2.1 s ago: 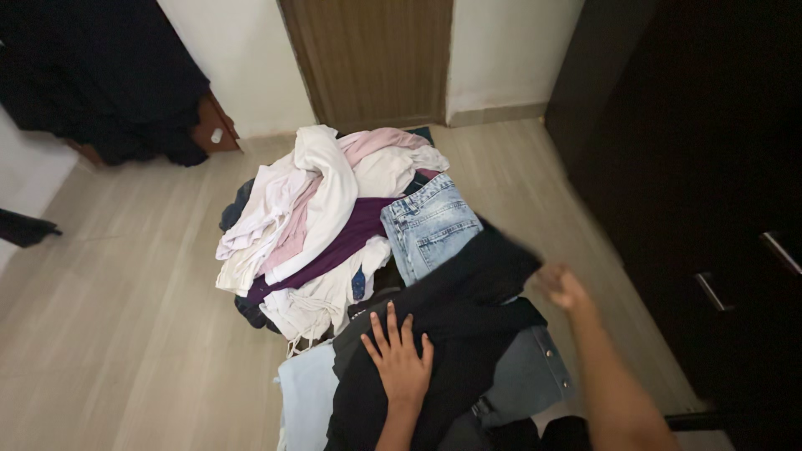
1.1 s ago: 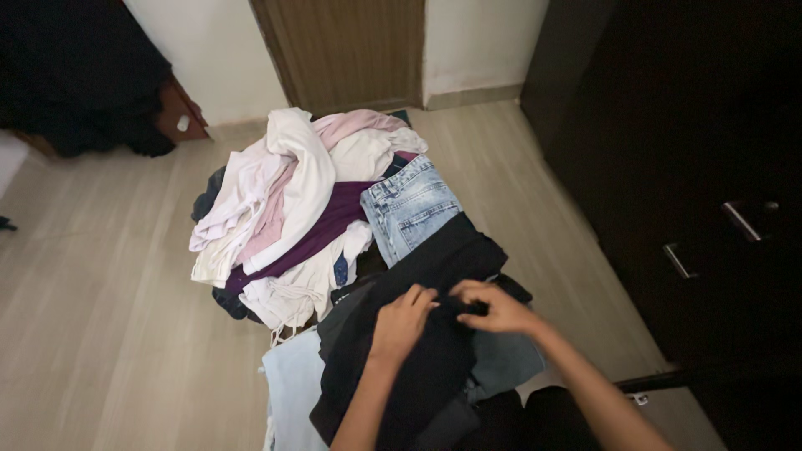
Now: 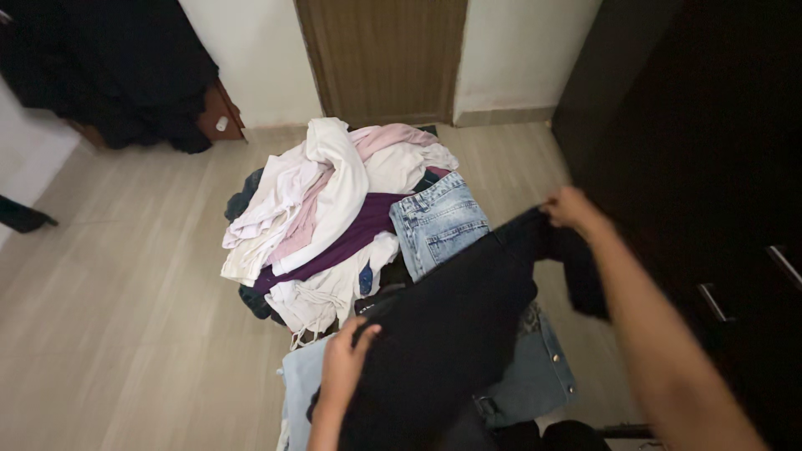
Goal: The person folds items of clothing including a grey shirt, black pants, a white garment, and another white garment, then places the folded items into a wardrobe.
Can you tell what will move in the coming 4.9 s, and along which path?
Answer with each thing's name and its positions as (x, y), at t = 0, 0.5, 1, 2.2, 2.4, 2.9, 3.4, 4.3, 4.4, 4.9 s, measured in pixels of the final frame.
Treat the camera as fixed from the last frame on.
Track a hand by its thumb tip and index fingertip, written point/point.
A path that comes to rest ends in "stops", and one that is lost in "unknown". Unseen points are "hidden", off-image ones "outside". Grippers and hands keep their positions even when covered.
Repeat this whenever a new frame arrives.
black pants: (439, 336) (426, 329) (421, 326) (450, 306) (446, 311) (417, 364) (421, 357) (444, 315) (440, 319) (395, 371)
left hand: (377, 327)/(365, 321) (330, 359)/(314, 356) (470, 344)/(447, 314) (471, 357)/(450, 313) (368, 337)/(383, 310) (317, 415)/(338, 405) (361, 444)/(348, 427) (502, 327)/(471, 305) (497, 301)/(474, 293) (261, 411)/(333, 391)
right hand: (546, 211)/(546, 208) (520, 257)/(523, 268) (527, 255)/(507, 267) (566, 192)/(582, 206) (503, 333)/(499, 299) (486, 364)/(470, 325) (496, 308)/(476, 305) (590, 202)/(562, 201) (582, 208)/(552, 205) (357, 440)/(350, 406)

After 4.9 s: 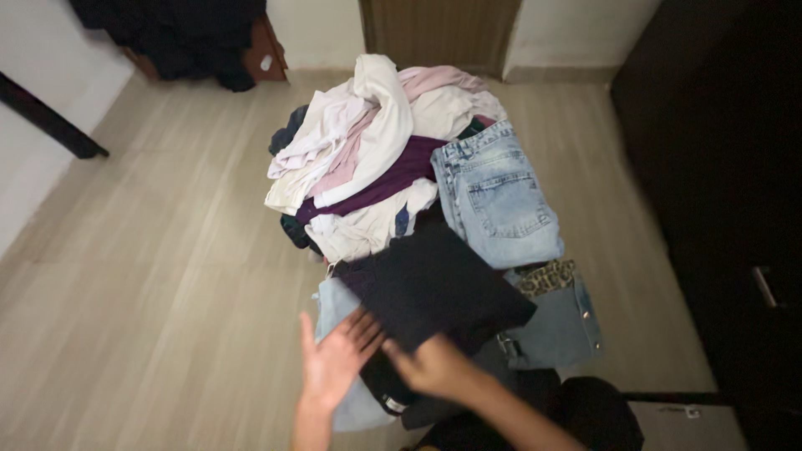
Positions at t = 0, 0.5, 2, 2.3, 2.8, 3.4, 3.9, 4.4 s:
black pants: (430, 294) (428, 300) (451, 278) (502, 164) (496, 191) (496, 195) (500, 186) (500, 186)
left hand: (302, 317)/(365, 311) (373, 342)/(373, 338) (375, 268)/(396, 255) (443, 141)/(454, 143) (459, 205)/(441, 203) (469, 194)/(446, 173) (497, 201)/(493, 168) (508, 220)/(498, 192)
right hand: (389, 348)/(385, 320) (431, 354)/(426, 351) (499, 286)/(507, 240) (524, 231)/(547, 204) (550, 216)/(565, 218) (546, 243)/(554, 243) (545, 234)/(565, 211) (511, 245)/(530, 216)

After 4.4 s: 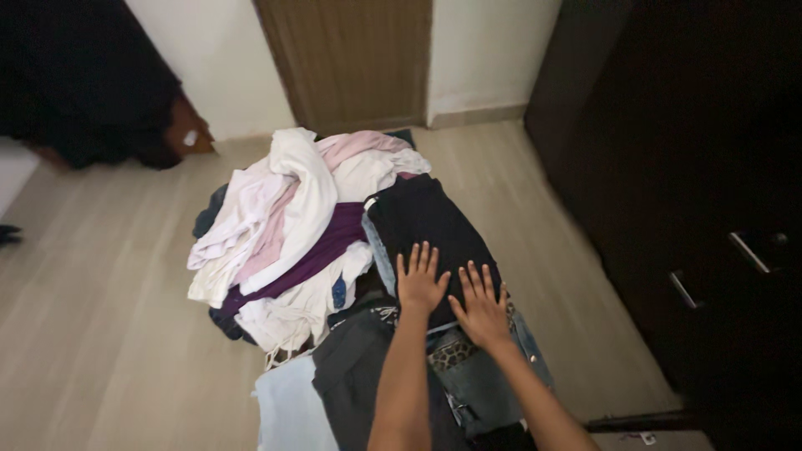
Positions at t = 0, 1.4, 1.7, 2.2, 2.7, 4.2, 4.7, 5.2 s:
pinkish-white pants: (238, 217) (238, 217) (239, 203) (258, 217) (312, 232) (345, 285) (365, 287) (509, 321)
left hand: (446, 273)/(432, 247) (277, 235)/(251, 211) (266, 222)/(266, 217) (318, 240)/(317, 224) (367, 279)/(367, 263) (355, 333)/(339, 304) (416, 370)/(403, 341) (475, 398)/(415, 315)
right hand: (451, 300)/(463, 268) (345, 330)/(342, 313) (345, 331)/(345, 313) (340, 315)/(360, 275) (374, 263)/(372, 254) (397, 339)/(402, 285) (428, 336)/(422, 307) (609, 384)/(597, 348)

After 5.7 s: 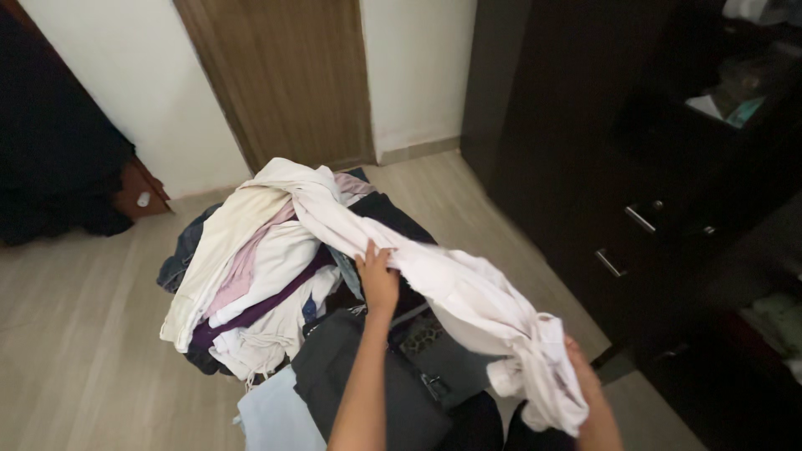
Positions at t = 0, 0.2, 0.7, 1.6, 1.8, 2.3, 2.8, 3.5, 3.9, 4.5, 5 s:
pinkish-white pants: (470, 298) (441, 302) (489, 339) (626, 427) (620, 404) (616, 398) (617, 389) (612, 378) (627, 390) (618, 374) (607, 374)
left hand: (391, 270)/(391, 249) (376, 283)/(373, 270) (459, 318)/(478, 312) (624, 433)/(635, 358) (624, 377)/(608, 337) (596, 361)/(595, 339) (514, 288)/(499, 274) (514, 241)/(521, 241) (560, 289)/(555, 270) (634, 307)/(628, 269) (646, 318)/(654, 274)
right hand: (538, 342)/(526, 326) (493, 337)/(482, 326) (533, 347)/(523, 333) (662, 386)/(636, 372) (711, 395)/(651, 375) (701, 391)/(696, 372) (796, 379)/outside (792, 417)/outside (775, 366)/(791, 375) (648, 353)/(702, 302) (633, 381)/(631, 344)

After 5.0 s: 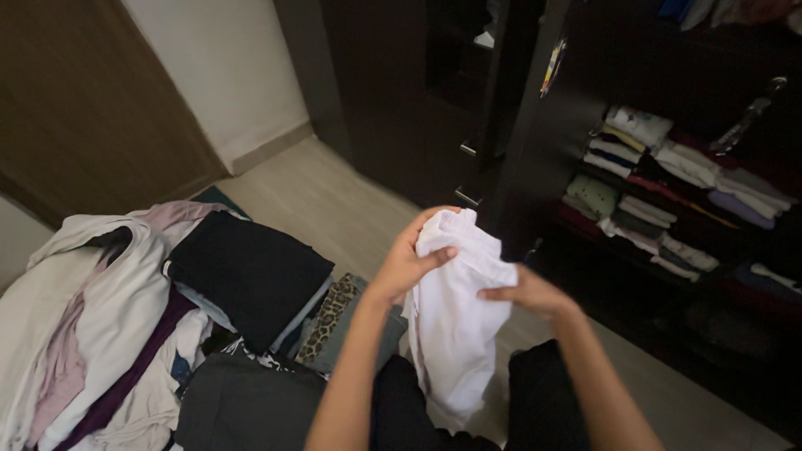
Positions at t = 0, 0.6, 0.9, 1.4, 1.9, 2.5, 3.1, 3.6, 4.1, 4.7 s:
pinkish-white pants: (457, 307) (486, 277) (488, 283) (467, 273) (465, 261) (439, 304) (450, 345) (430, 309) (498, 350) (450, 319)
left hand: (457, 252)/(455, 212) (430, 197)/(436, 194) (440, 223)/(448, 220) (455, 206)/(485, 210) (413, 241)/(418, 192) (408, 342)/(433, 341) (423, 303)/(436, 309) (398, 339)/(462, 344) (377, 285)/(408, 271) (370, 274)/(408, 259)
right hand: (482, 302)/(478, 271) (535, 241)/(535, 225) (546, 221)/(550, 216) (487, 282)/(509, 202) (483, 235)/(475, 212) (452, 235)/(447, 236) (461, 327)/(461, 292) (472, 316)/(466, 289) (596, 390)/(583, 373) (494, 290)/(481, 272)

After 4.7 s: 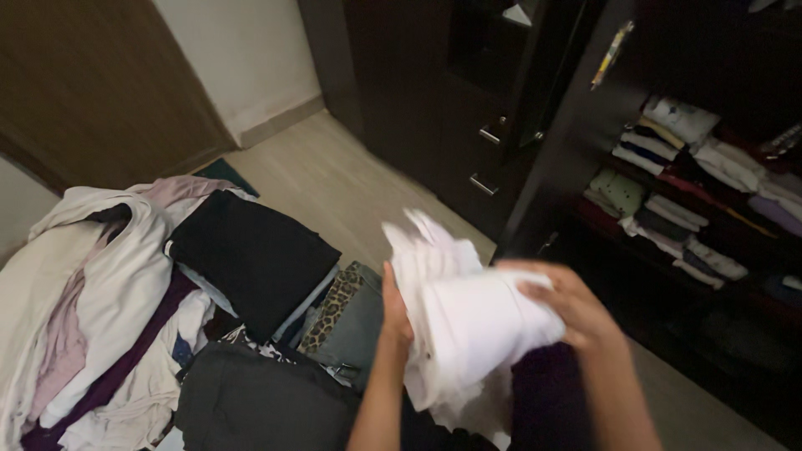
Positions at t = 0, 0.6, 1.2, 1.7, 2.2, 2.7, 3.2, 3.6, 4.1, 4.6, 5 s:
pinkish-white pants: (466, 316) (376, 343) outside (285, 403) (288, 396) (288, 396) (288, 396) (288, 405) (282, 396) (284, 375) (284, 375)
left hand: (385, 264)/(424, 250) (309, 339)/(357, 320) outside (229, 392)/(224, 392) (237, 383)/(207, 378) (270, 336)/(276, 323) (246, 378)/(231, 362) outside (274, 442)/(230, 446) (281, 347)/(245, 329) (287, 347)/(250, 331)
right hand: (518, 291)/(504, 270) (380, 307)/(406, 258) (237, 430)/(238, 416) (274, 357)/(282, 350) (258, 435)/(250, 387) (262, 430)/(255, 379) (386, 384)/(386, 378) (351, 421)/(358, 399) (356, 385)/(358, 381) (320, 398)/(307, 379) (314, 396)/(304, 376)

